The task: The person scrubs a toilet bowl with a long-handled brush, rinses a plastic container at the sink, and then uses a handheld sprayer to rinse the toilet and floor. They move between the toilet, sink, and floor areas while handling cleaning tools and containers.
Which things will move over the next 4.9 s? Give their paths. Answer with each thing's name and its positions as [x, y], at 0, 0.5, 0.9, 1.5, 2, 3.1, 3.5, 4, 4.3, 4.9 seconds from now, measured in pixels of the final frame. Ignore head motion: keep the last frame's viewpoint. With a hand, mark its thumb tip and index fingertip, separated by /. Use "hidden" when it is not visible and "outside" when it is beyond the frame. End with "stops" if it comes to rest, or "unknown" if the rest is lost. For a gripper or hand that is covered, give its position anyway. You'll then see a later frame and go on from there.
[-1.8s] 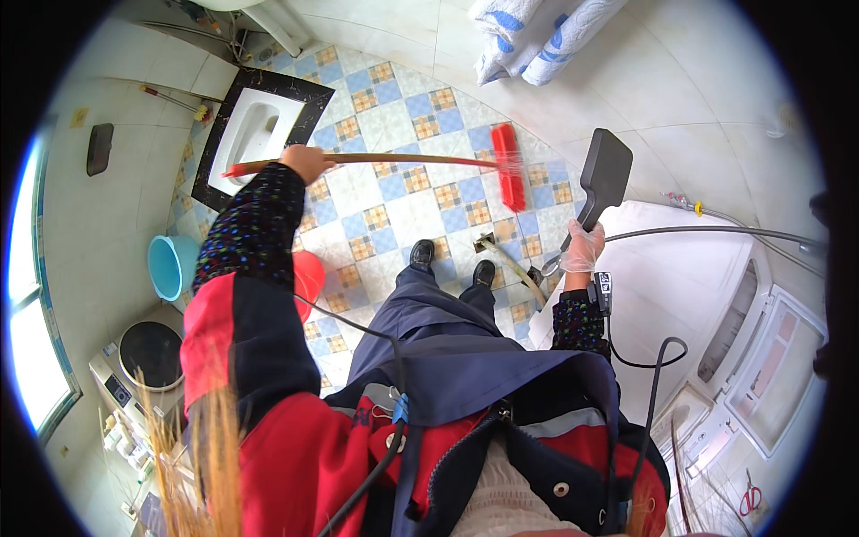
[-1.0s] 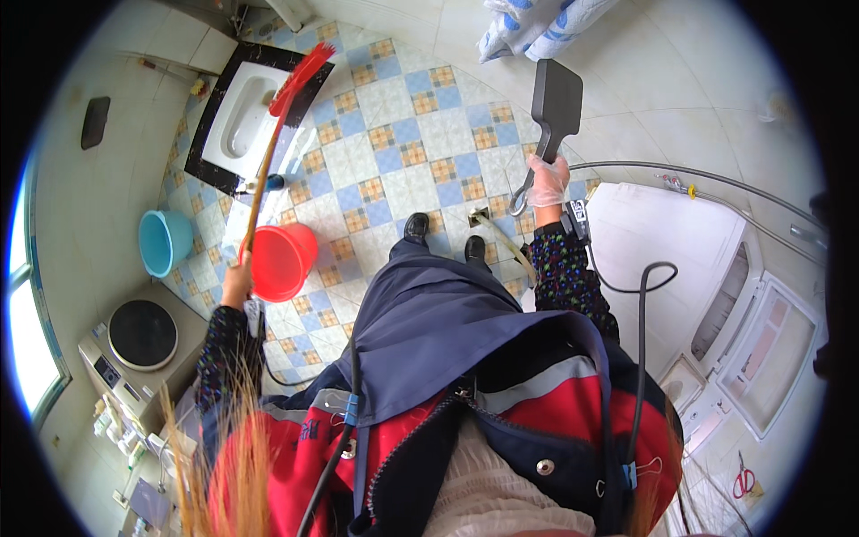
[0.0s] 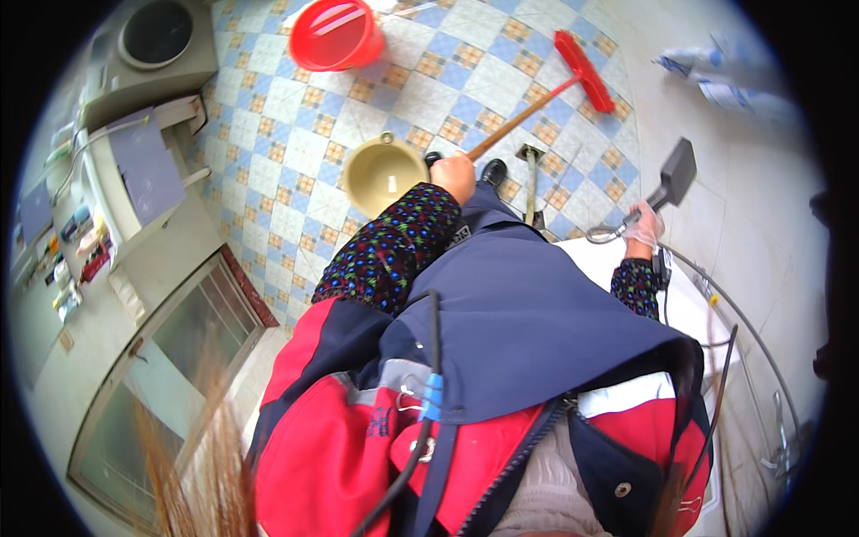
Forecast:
red broom with wooden handle: [526, 113] [533, 106] [499, 102] [413, 158] [453, 228] [352, 49] [382, 181] [434, 194] [463, 104] [428, 201]
dark gray handheld shower head: [674, 180] [660, 197] [604, 257] [566, 253] [567, 268] [581, 227] [609, 205] [601, 197] [618, 204] [614, 197]
left hand: [471, 168]/[456, 165] [468, 143]/[447, 141] [403, 144]/[375, 149] [289, 240]/[265, 246] [352, 242]/[331, 235] [254, 73]/[225, 72] [324, 287]/[316, 302] [394, 284]/[384, 289] [414, 171]/[401, 177] [367, 290]/[355, 295]
right hand: [639, 203]/[640, 204] [624, 201]/[625, 203] [577, 241]/[572, 249] [543, 234]/[540, 233] [548, 256]/[543, 253] [553, 220]/[548, 220] [566, 211]/[575, 210] [569, 217]/[574, 216] [581, 226]/[586, 223] [576, 217]/[579, 217]

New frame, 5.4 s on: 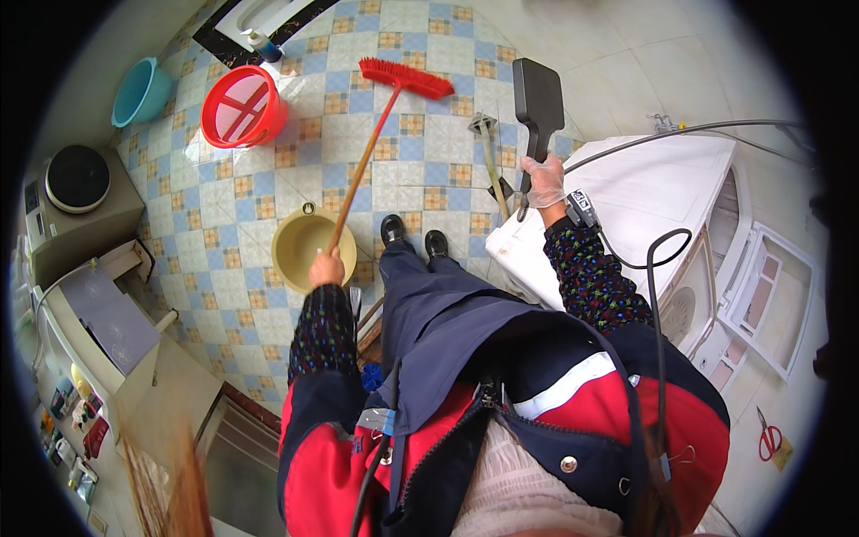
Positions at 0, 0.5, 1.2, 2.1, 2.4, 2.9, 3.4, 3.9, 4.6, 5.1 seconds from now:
red broom with wooden handle: [366, 157] [331, 197] [335, 137] [373, 152] [352, 90] [346, 146] [325, 74] [336, 48] [384, 81] [378, 10]
dark gray handheld shower head: [540, 107] [524, 75] outside outside outside outside outside outside outside outside
left hand: [339, 249]/[329, 264] [335, 330]/[330, 339] [340, 226]/[340, 238] [386, 255]/[386, 278] [358, 172]/[356, 198] [375, 262]/[380, 284] [343, 167]/[350, 195] [350, 119]/[352, 148] [384, 183]/[382, 214] [374, 71]/[370, 95]
right hand: [523, 158]/[528, 159] [506, 129]/[512, 126] [466, 32]/[470, 36] [475, 19]/[478, 23] [469, 12]/[471, 15] [467, 13]/[471, 15] outside outside outside outside

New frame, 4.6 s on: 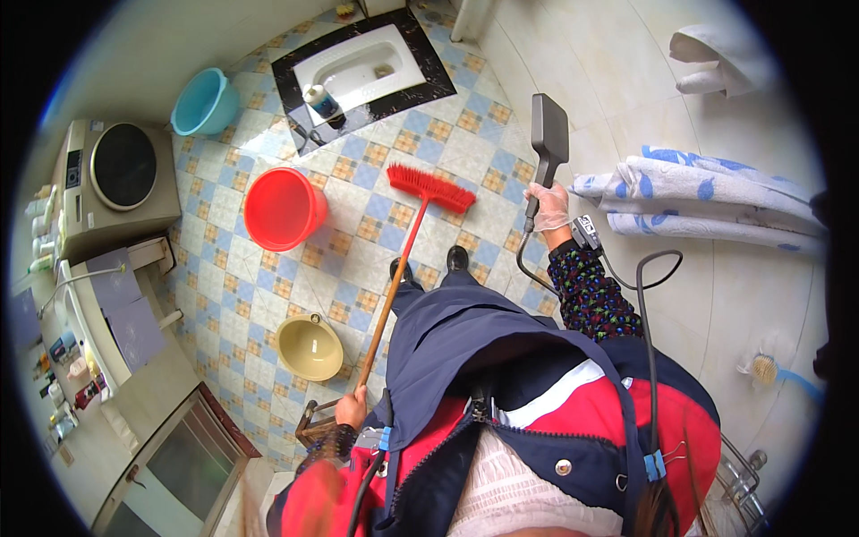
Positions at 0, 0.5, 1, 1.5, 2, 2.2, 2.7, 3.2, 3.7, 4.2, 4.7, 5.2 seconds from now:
red broom with wooden handle: [400, 270] [428, 167] [386, 152] [387, 211] [388, 149] [384, 150] [409, 185] [374, 132] [396, 209] [358, 191] [290, 140] [221, 147]
dark gray handheld shower head: [549, 140] [552, 135] [549, 134] [521, 88] [513, 75] [513, 77] [504, 92] [528, 86] [514, 88] [458, 43] [351, 45] [272, 85]
left hand: [363, 383]/[356, 398] [396, 250]/[387, 268] [374, 241]/[370, 260] [383, 314]/[381, 330] [380, 211]/[380, 231] [377, 226]/[375, 245] [407, 270]/[403, 287] [376, 192]/[381, 215] [380, 288]/[379, 297] [338, 251]/[333, 226] [284, 152]/[283, 164] [196, 149]/[204, 165]
right hand: [531, 183]/[534, 182] [539, 181]/[542, 183] [534, 182]/[537, 179] [491, 125]/[497, 128] [488, 121]/[493, 124] [485, 125]/[490, 128] [484, 142]/[489, 140] [502, 136]/[508, 132] [492, 139]/[495, 136] [445, 99]/[451, 94] [388, 80]/[392, 61] [317, 105]/[317, 87]

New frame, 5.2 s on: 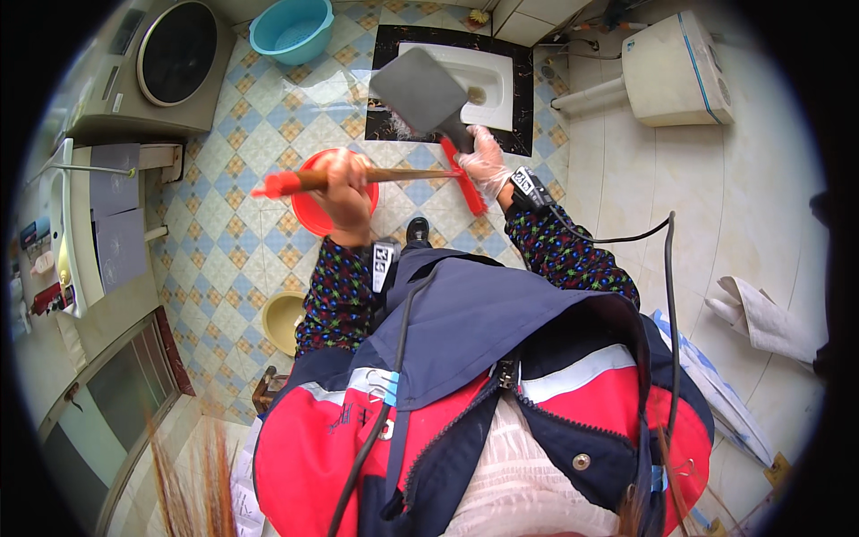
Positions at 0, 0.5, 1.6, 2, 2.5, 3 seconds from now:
red broom with wooden handle: [383, 175] [309, 125] outside outside outside outside
dark gray handheld shower head: [423, 94] [494, 62] [571, 62] [589, 55] [629, 82] [633, 100]
left hand: [345, 152]/[348, 180] [268, 101]/[273, 128] outside outside outside outside
right hand: [459, 151]/[467, 130] [500, 126]/[510, 108] [563, 102]/[572, 96] [578, 92]/[588, 88] [595, 102]/[600, 103] [602, 113]/[606, 116]

